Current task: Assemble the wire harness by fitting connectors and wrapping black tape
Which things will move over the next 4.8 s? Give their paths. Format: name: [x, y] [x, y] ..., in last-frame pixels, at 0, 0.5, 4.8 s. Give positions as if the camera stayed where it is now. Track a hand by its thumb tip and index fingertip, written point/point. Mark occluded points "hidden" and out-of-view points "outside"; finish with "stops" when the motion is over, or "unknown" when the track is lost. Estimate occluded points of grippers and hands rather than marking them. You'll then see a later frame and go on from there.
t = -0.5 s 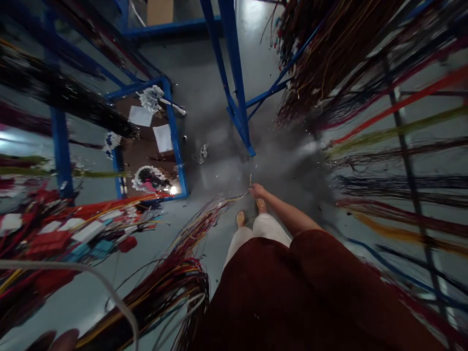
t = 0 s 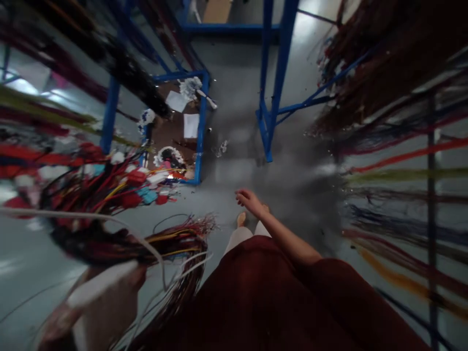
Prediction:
right hand: [235, 196]/[234, 196] [109, 252]/[114, 241] unknown

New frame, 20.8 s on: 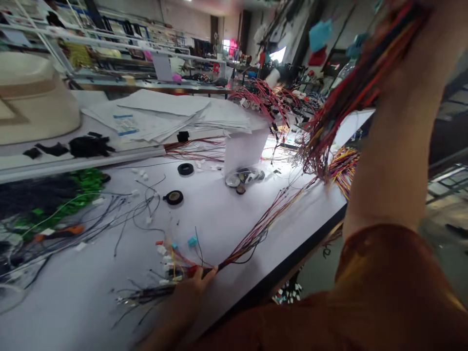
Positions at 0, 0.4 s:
multicolored wire harness bundle: [333, 117] [251, 104]
right hand: outside/[458, 22] [217, 67]/[223, 66]

